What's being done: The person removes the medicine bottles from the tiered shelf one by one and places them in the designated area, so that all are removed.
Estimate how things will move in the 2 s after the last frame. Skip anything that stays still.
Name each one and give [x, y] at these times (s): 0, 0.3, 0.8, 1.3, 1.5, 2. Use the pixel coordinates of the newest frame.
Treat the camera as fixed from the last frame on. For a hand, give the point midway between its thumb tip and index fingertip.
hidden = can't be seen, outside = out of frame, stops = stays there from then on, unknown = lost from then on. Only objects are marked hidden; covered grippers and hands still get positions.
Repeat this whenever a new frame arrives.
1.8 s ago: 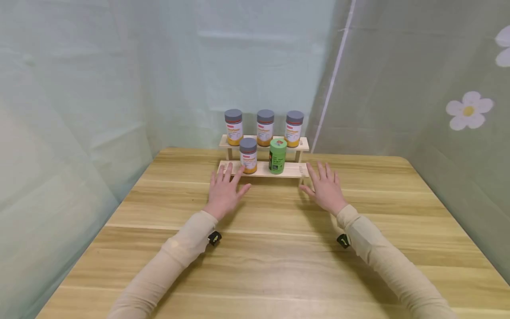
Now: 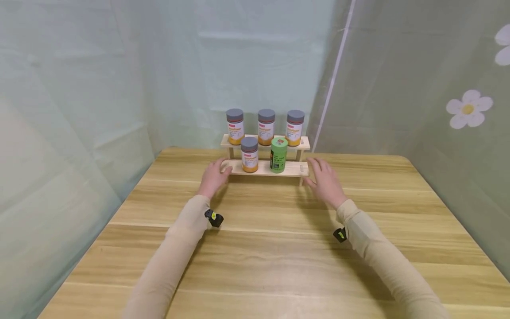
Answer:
right hand: [297, 168] [296, 167] [300, 161] [300, 144] [299, 140] [293, 126]

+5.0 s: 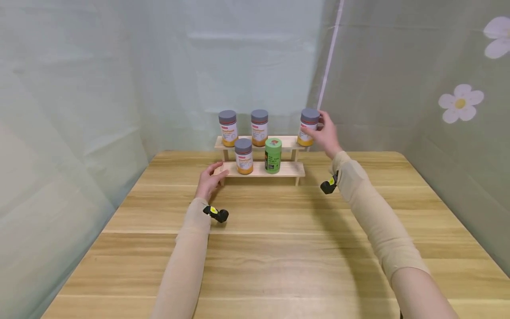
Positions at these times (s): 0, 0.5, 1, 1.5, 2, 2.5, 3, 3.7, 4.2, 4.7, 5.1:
white and orange medicine bottle with gray cap: [308, 128] [321, 131] [326, 141] [334, 146] [342, 152] [334, 156] [322, 157] [318, 160] stops
right hand: [300, 119] [314, 122] [320, 133] [328, 138] [336, 144] [327, 149] [316, 151] [312, 154] [315, 149] [317, 137] [306, 133]

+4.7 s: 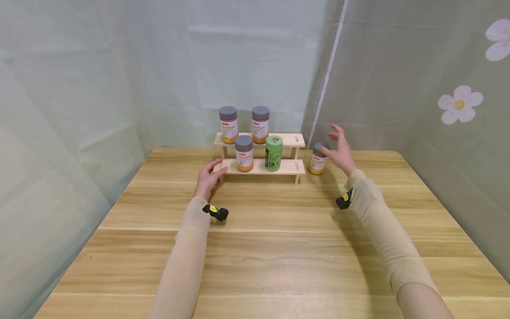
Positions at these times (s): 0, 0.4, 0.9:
right hand: [317, 135] [307, 131] [292, 127]

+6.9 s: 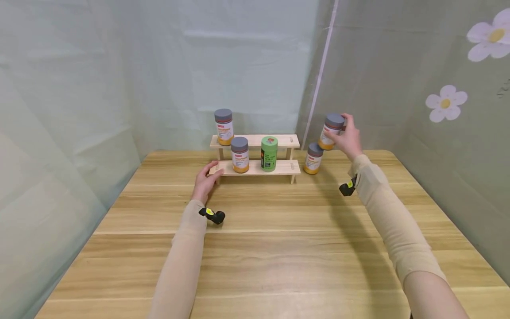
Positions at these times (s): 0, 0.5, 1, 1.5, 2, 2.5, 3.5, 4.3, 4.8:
white and orange medicine bottle with gray cap: [331, 132] [339, 137] [340, 150] [339, 156] [338, 159] stops
right hand: [326, 123] [335, 129] [336, 142] [334, 148] [333, 151] [332, 151] [332, 153] [331, 140] [317, 133]

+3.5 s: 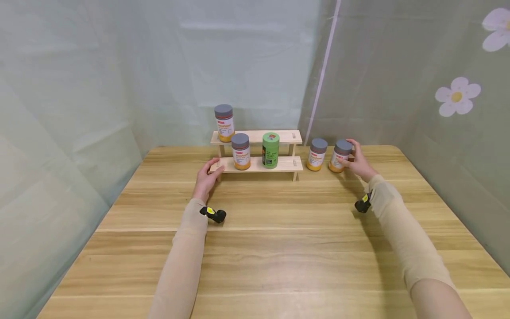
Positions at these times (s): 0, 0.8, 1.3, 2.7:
right hand: [335, 149] [334, 136] [320, 129] [270, 118]

